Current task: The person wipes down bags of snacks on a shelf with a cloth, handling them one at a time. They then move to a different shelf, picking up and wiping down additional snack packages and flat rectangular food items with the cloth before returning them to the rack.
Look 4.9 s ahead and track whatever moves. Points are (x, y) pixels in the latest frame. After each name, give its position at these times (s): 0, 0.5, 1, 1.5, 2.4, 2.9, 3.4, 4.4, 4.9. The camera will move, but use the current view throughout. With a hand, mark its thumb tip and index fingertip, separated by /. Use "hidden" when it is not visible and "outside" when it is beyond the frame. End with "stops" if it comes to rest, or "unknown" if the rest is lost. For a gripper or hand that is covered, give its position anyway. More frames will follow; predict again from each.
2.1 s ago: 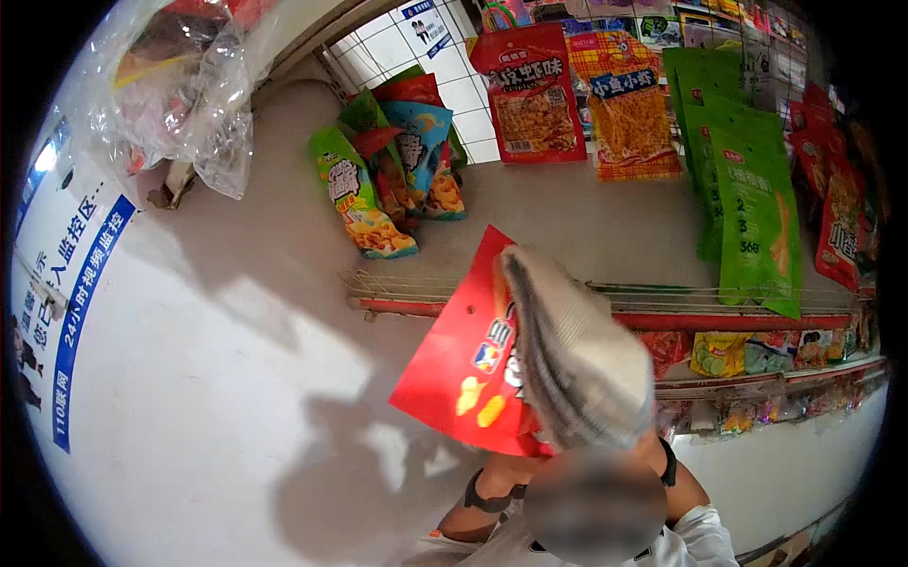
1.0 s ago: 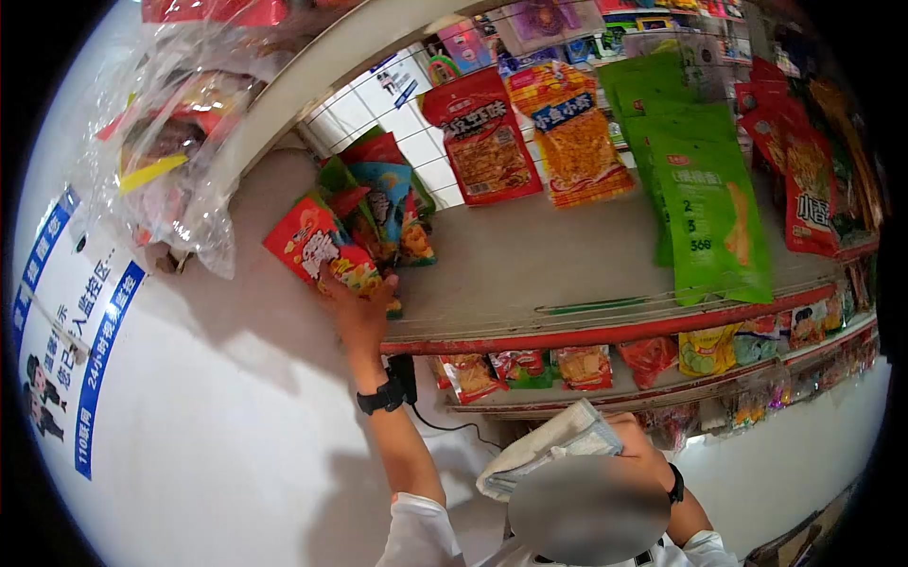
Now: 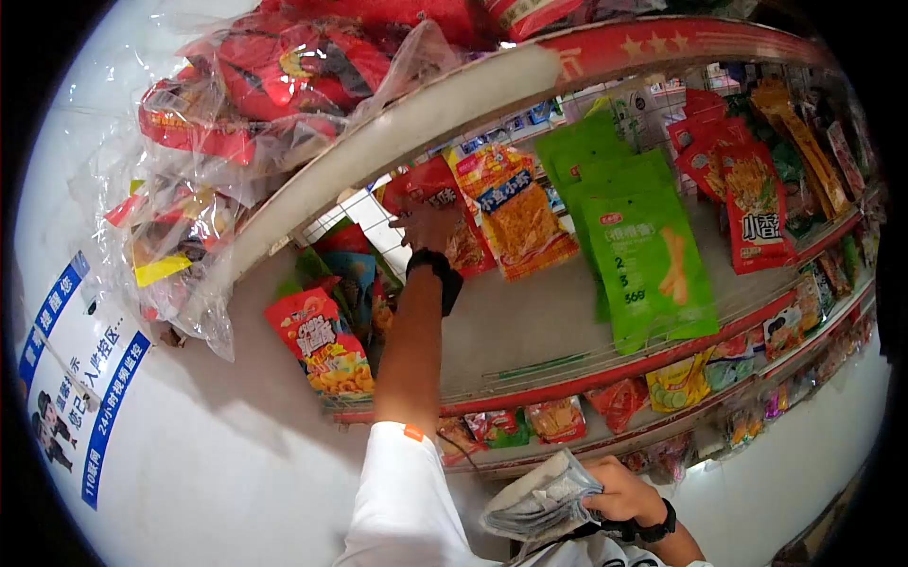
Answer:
beige cleaning cloth: (542, 500) (541, 490) (536, 491) (583, 425) (503, 422) (474, 435) (579, 384) (441, 488) (430, 491)
red shrimp snack bag: (443, 215) (445, 221) (440, 226) (436, 325) (444, 446) (415, 440) (423, 442) (413, 429) (443, 419)
left hand: (462, 206)/(391, 200) (466, 215)/(396, 201) (437, 189)/(377, 179) (431, 331)/(373, 295) (449, 476)/(473, 435) (389, 478)/(420, 436) (376, 476)/(394, 444) (403, 522)/(438, 465) (479, 525)/(483, 465)
right hand: (577, 504)/(567, 487) (575, 495)/(570, 481) (569, 493)/(562, 481) (614, 440)/(608, 417) (512, 461)/(495, 423) (503, 484)/(476, 462) (614, 405)/(621, 371) (476, 524)/(444, 505) (466, 527)/(439, 512)

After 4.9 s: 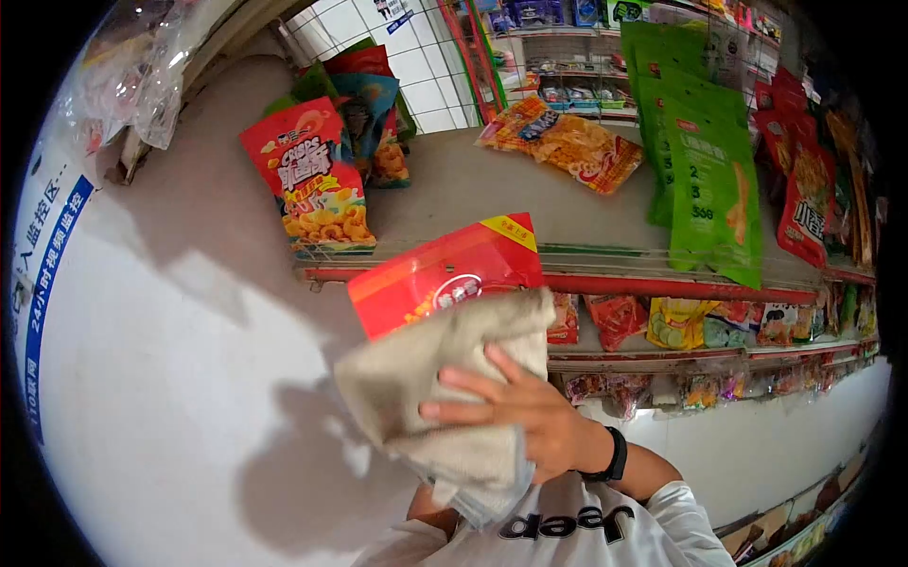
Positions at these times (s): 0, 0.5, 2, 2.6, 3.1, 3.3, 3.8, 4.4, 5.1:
beige cleaning cloth: (447, 394) (547, 327) (566, 304) (682, 316) (586, 311) (548, 349) (533, 430) (557, 432) (565, 436)
red shrimp snack bag: (451, 291) (448, 325) (512, 327) (497, 329) (511, 303) (467, 270) (433, 89) (471, 98) (468, 152)
left hand: (489, 440)/(493, 359) (479, 442)/(478, 351) (505, 370)/(458, 305) (478, 345)/(474, 327) (549, 420)/(539, 336) (486, 383)/(500, 331) (446, 145)/(428, 107) (457, 109)/(441, 106) (630, 190)/(602, 158)
right hand: (492, 453)/(455, 425) (561, 394)/(535, 355) (609, 354)/(578, 316) (705, 396)/(682, 344) (585, 384)/(572, 340) (566, 412)/(534, 372) (577, 438)/(565, 419) (594, 445)/(586, 422) (599, 455)/(591, 431)

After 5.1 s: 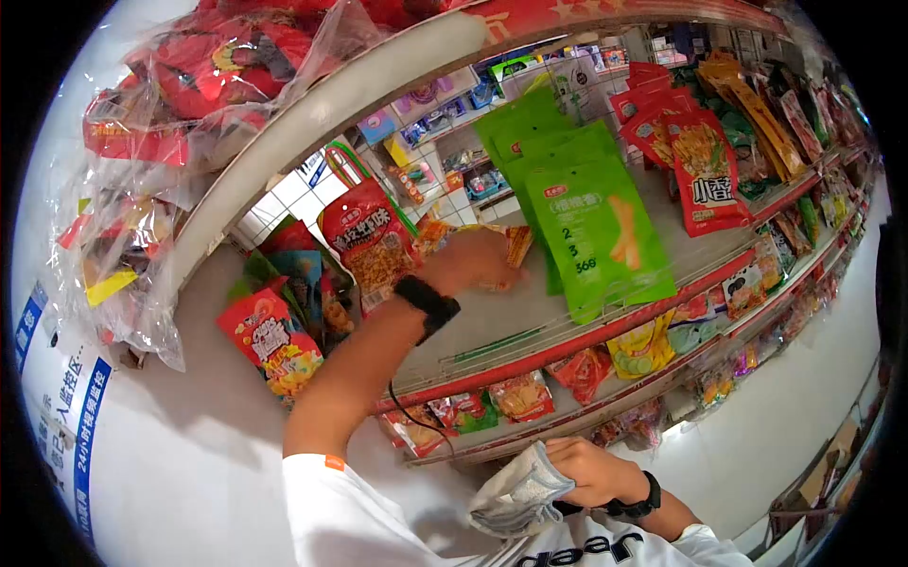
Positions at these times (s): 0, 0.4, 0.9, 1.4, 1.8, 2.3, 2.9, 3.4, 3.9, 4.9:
beige cleaning cloth: (518, 493) (518, 492) (536, 456) (605, 452) (585, 438) (558, 412) (510, 425) (441, 427) (470, 399) (558, 371)
orange plaid snack bag: (480, 251) (479, 204) (430, 184) (498, 341) (468, 354) (485, 388) (437, 431) (432, 367) (436, 421) (395, 398)
left hand: (512, 279)/(485, 262) (480, 210)/(469, 200) (340, 186)/(347, 195) (412, 442)/(405, 443) (439, 472)/(421, 442) (366, 495)/(402, 423) (443, 477)/(435, 446) (410, 464)/(418, 440) (432, 467)/(442, 436) (338, 450)/(351, 420)
right hand: (554, 499)/(541, 482) (554, 499)/(541, 480) (567, 450)/(553, 429) (596, 376)/(555, 360) (577, 371)/(548, 362) (571, 396)/(552, 378) (553, 402)/(542, 387) (493, 479)/(489, 469) (487, 458)/(463, 430) (606, 373)/(580, 355)

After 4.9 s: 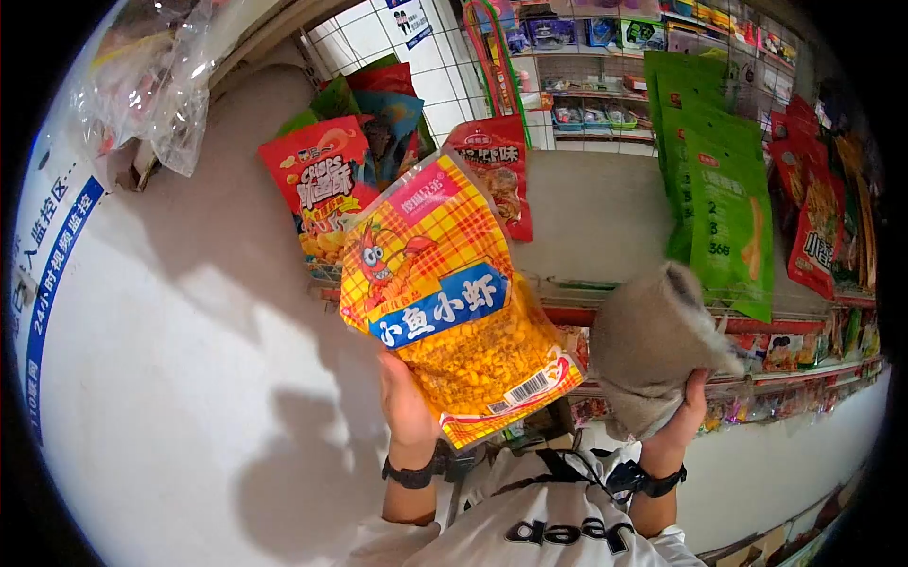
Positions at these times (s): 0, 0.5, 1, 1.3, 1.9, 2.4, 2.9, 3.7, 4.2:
beige cleaning cloth: (655, 344) (644, 327) (523, 428) (565, 389) (537, 356) (558, 382) (507, 438) (662, 386) (672, 380)
orange plaid snack bag: (454, 301) (511, 290) (499, 287) (489, 322) (478, 308) (470, 330) (460, 317) (525, 336) (569, 349)
left hand: (382, 353)/(408, 315) (462, 337)/(442, 294) (483, 389)/(496, 344) (427, 396)/(482, 357) (439, 383)/(503, 345) (450, 416)/(502, 383) (438, 409)/(492, 371) unknown
right hand: (704, 370)/(681, 337) (670, 369)/(644, 336) (543, 481)/(526, 442) (618, 423)/(600, 382) (550, 442)/(535, 405) (577, 428)/(558, 388) (572, 496)/(582, 487) (704, 411)/(703, 379) (677, 422)/(678, 391)

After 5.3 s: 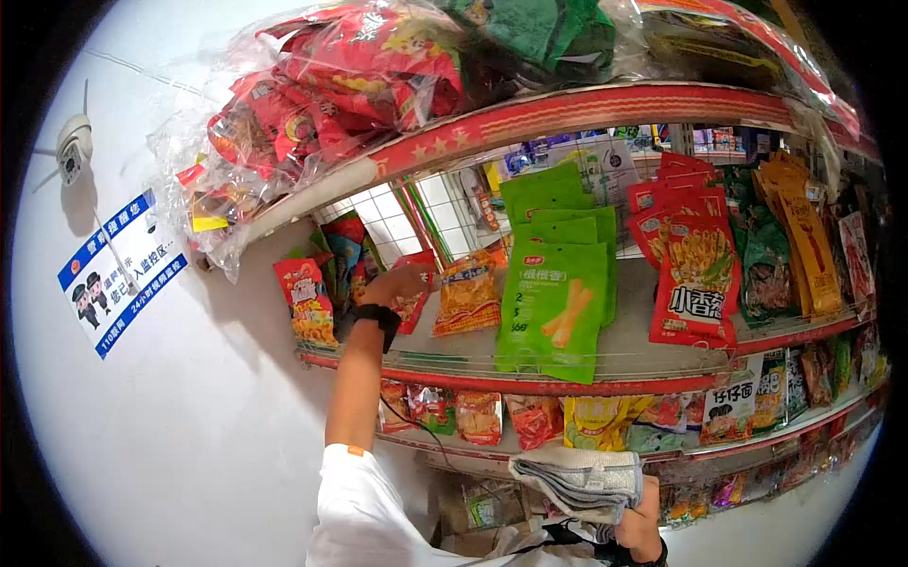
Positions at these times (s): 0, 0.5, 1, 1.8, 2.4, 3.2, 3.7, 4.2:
beige cleaning cloth: (579, 483) (560, 507) (555, 499) (557, 474) (590, 462) (559, 466) (561, 470) (560, 477)
red shrimp snack bag: (411, 289) (407, 291) (401, 299) (392, 294) (458, 364) (385, 429) (406, 435) (403, 440)
left hand: (428, 292)/(428, 276) (394, 314)/(383, 302) (390, 307)/(378, 298) (427, 354)/(404, 329) (468, 419)/(453, 400) (427, 439)/(440, 442) (431, 435)/(444, 448) (429, 440)/(440, 452)
right hand: (607, 504)/(599, 483) (598, 522)/(584, 500) (594, 514)/(580, 493) (594, 481)/(586, 472) (606, 474)/(611, 451) (593, 479)/(599, 455) (585, 482)/(593, 454) (581, 489)/(588, 458)

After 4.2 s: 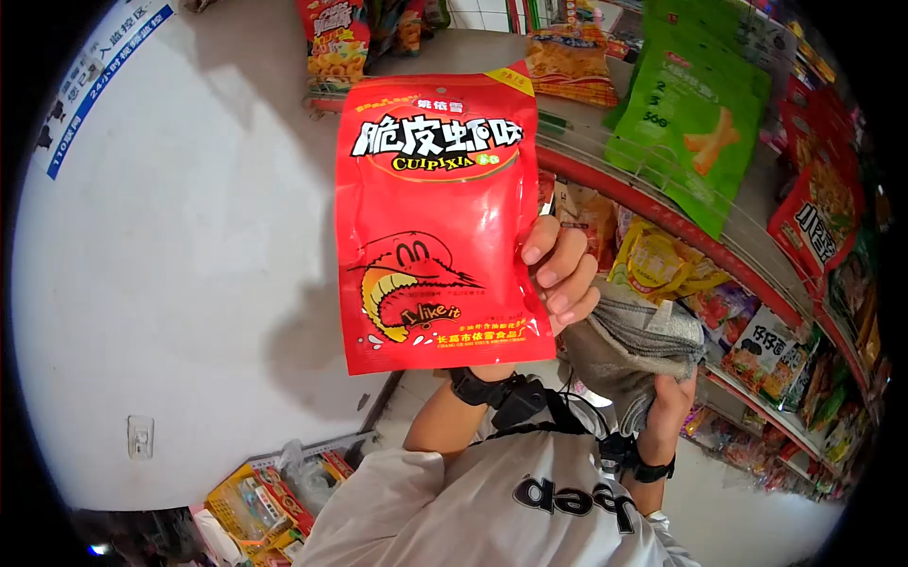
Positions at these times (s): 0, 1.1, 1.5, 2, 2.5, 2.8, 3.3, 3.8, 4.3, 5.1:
beige cleaning cloth: (634, 344) (620, 353) (542, 358) (513, 384) (527, 416) (620, 482) (668, 561) outside (773, 552) (783, 547)
red shrimp snack bag: (443, 224) (455, 176) (475, 22) (477, 40) (475, 48) stops
left hand: (518, 236)/(531, 262) (446, 163)/(472, 164) (399, 7)/(409, 18) (451, 37)/(434, 20) (557, 163)/(556, 108) (634, 285)/(648, 253) outside outside (776, 551)/(785, 549) (878, 346)/(877, 324)
right hand: (658, 374)/(671, 335) (642, 393)/(640, 365) (550, 415)/(571, 377) (507, 432)/(529, 404) (518, 453)/(540, 429) (588, 509)/(607, 492) outside/(652, 562) outside (763, 555)/(771, 550) (781, 559)/(783, 552)

